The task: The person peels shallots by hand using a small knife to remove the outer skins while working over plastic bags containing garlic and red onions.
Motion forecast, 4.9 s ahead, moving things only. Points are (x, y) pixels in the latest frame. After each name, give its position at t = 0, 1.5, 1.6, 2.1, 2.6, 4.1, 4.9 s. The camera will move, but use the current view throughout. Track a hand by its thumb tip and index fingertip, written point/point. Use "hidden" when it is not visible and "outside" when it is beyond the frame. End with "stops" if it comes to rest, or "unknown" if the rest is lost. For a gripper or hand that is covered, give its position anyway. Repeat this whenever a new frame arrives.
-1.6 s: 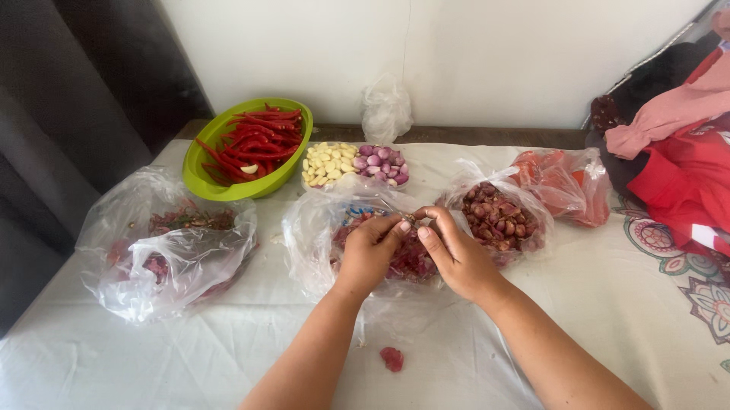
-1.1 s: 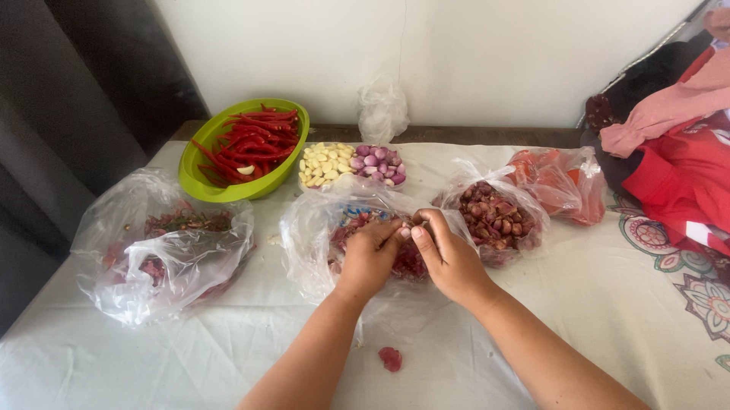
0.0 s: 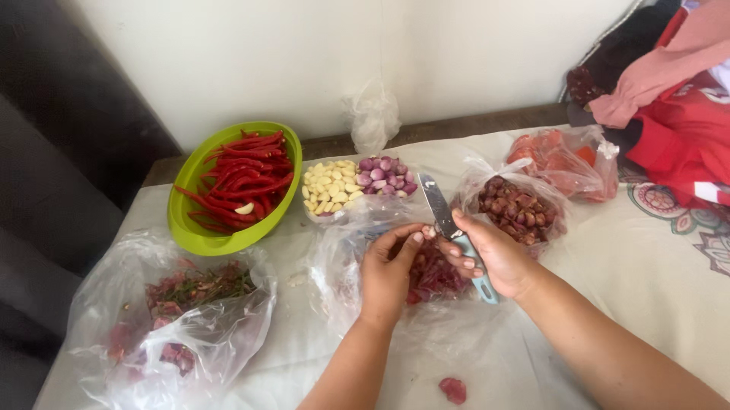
small knife with light blue handle: (455, 236) (465, 241) (457, 242) (450, 241) (449, 242) (448, 242) (465, 258)
left hand: (418, 235)/(424, 228) (430, 242)/(434, 232) (430, 243)/(435, 231) (426, 243)/(426, 234) (427, 243)/(428, 231) (427, 245)/(422, 227) (421, 242)/(419, 229)
right hand: (454, 213)/(438, 238) (468, 229)/(453, 236) (463, 236)/(443, 231) (451, 249)/(435, 232) (453, 248)/(431, 234) (457, 243)/(434, 232) (461, 236)/(435, 231)

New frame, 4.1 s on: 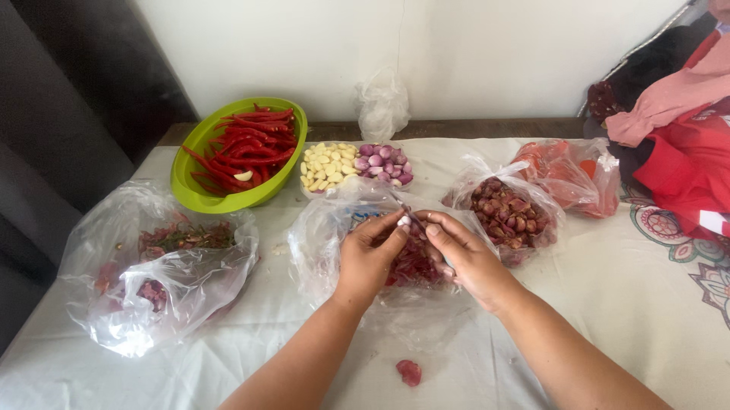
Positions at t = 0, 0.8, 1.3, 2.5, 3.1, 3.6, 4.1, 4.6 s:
small knife with light blue handle: (424, 230) (438, 247) (431, 244) (439, 238) (447, 236) (453, 229) (478, 226) (454, 238)
small pale purple shallot: (404, 221) (400, 220) (399, 219) (404, 217) (388, 215) (395, 182) hidden hidden
left hand: (404, 230)/(403, 213) (399, 226)/(400, 215) (396, 222)/(400, 214) (400, 224)/(399, 207) (389, 218)/(390, 208) (401, 195)/(396, 177) (385, 170)/(381, 159) (371, 239)/(368, 230)
right hand: (432, 231)/(413, 219) (436, 225)/(415, 218) (433, 230)/(414, 218) (438, 226)/(419, 213) (447, 221)/(430, 212) (453, 218)/(441, 210) (482, 204)/(467, 212) (435, 240)/(430, 232)

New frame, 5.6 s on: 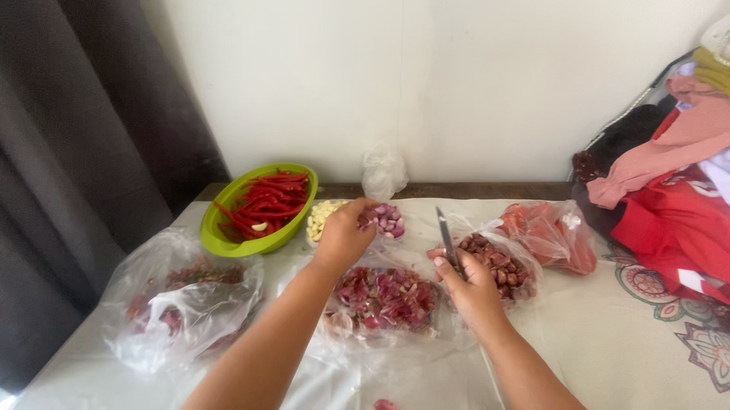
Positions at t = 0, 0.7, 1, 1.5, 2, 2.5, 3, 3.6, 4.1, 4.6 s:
small knife with light blue handle: (454, 259) (526, 239) (509, 254) (496, 259) (493, 258) (491, 257) (491, 256) (490, 255) (486, 251) (494, 261)
purple shallot: hidden hidden hidden hidden hidden hidden (453, 240) (463, 250) stops
left hand: (373, 225)/(375, 205) (430, 218)/(430, 213) (457, 256)/(459, 246) (437, 264)/(444, 239) (441, 262)/(439, 246) (440, 265)/(436, 249) (460, 247)/(458, 236) (457, 255)/(452, 248) (454, 257)/(451, 253) (455, 252)/(454, 245)
right hand: (438, 263)/(431, 257) (516, 240)/(508, 238) (494, 253)/(496, 246) (488, 262)/(493, 243) (486, 261)/(491, 245) (481, 256)/(490, 243) (470, 253)/(476, 236) (466, 256)/(465, 248) (468, 253)/(466, 249) (472, 249)/(474, 260)

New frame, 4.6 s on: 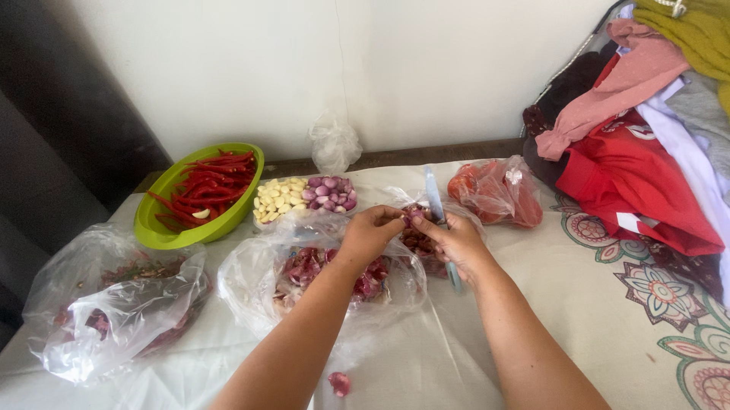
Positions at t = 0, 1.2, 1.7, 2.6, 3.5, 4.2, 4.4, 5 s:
small knife with light blue handle: (441, 225) (445, 227) (417, 236) (363, 243) (374, 240) (383, 250) (374, 257) (388, 247)
purple shallot: (415, 215) (410, 218) (380, 227) (353, 245) (365, 252) (362, 245) (359, 249) (344, 243)
left hand: (403, 222)/(403, 214) (406, 233)/(398, 214) (383, 240)/(379, 220) (354, 253)/(349, 243) (363, 263)/(359, 252) (352, 249)/(359, 241) (352, 247)/(357, 246) (337, 250)/(343, 228)
right hand: (419, 217)/(422, 227) (420, 221)/(422, 219) (414, 210)/(396, 225) (366, 242)/(364, 236) (372, 232)/(371, 234) (384, 223)/(374, 245) (375, 230)/(364, 246) (388, 228)/(381, 232)

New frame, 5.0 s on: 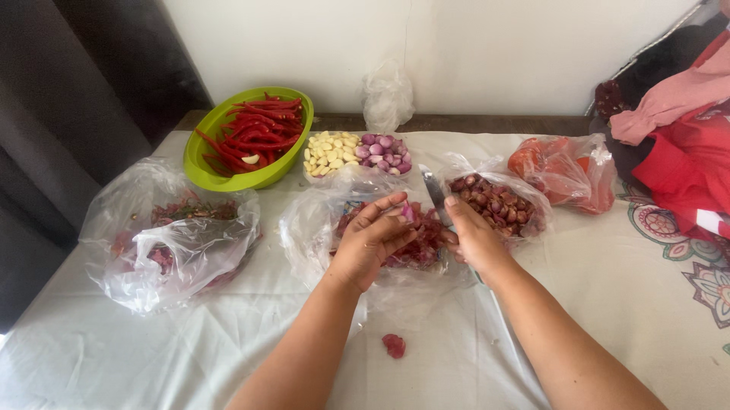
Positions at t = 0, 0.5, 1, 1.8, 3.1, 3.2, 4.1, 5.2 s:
small knife with light blue handle: (447, 222) (419, 212) (419, 211) (418, 213) (425, 214) (428, 219) (448, 224) (527, 199)
purple shallot: (407, 213) (402, 209) (401, 207) (403, 208) (404, 204) (403, 204) (386, 203) (393, 144)
left hand: (401, 219)/(406, 196) (399, 218)/(399, 198) (401, 219)/(399, 198) (400, 219)/(398, 198) (395, 214)/(396, 195) (393, 214)/(396, 195) (380, 205)/(388, 193) (402, 152)/(395, 140)
right hand: (452, 202)/(439, 205) (423, 221)/(410, 206) (424, 218)/(412, 203) (424, 219)/(410, 207) (431, 213)/(415, 204) (433, 212)/(418, 203) (448, 205)/(437, 209) (533, 175)/(522, 187)

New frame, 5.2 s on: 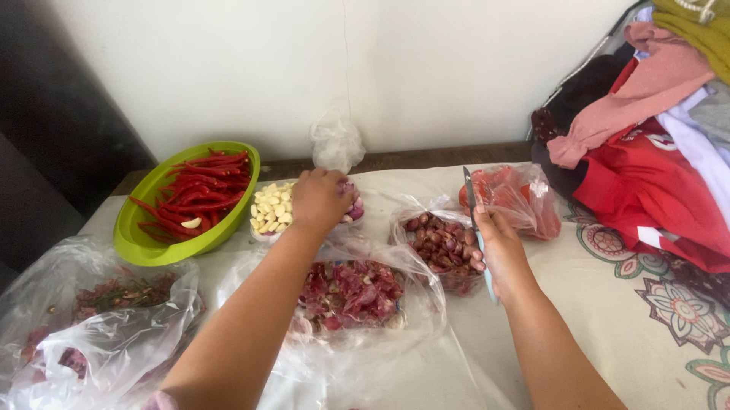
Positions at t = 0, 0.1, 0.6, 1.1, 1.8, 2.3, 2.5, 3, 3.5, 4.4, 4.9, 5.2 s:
small knife with light blue handle: (478, 231) (476, 230) (465, 218) (459, 215) (439, 241) (369, 265) (369, 262) (378, 259) (391, 252) (408, 264) (393, 263) (377, 262)
purple shallot: hidden hidden hidden hidden (416, 217) (361, 255) (367, 259) (372, 263) (380, 263) (373, 267) (360, 256) (360, 255)
left hand: (352, 195)/(343, 184) (385, 197)/(377, 187) (408, 232)/(405, 224) (413, 216)/(413, 211) (417, 226)/(416, 210) (358, 265)/(364, 248) (365, 268)/(370, 251) (373, 271)/(374, 253) (381, 272)/(383, 249) (366, 269)/(369, 253) (356, 264)/(352, 240) (357, 265)/(351, 240)
right hand: (479, 208)/(472, 220) (476, 208)/(469, 220) (470, 210)/(459, 221) (464, 215)/(456, 224) (444, 220)/(424, 225) (377, 275)/(369, 255) (377, 271)/(378, 252) (379, 268)/(385, 254) (398, 246)/(391, 246) (408, 237)/(401, 260) (396, 249)/(386, 256) (380, 263)/(365, 251)

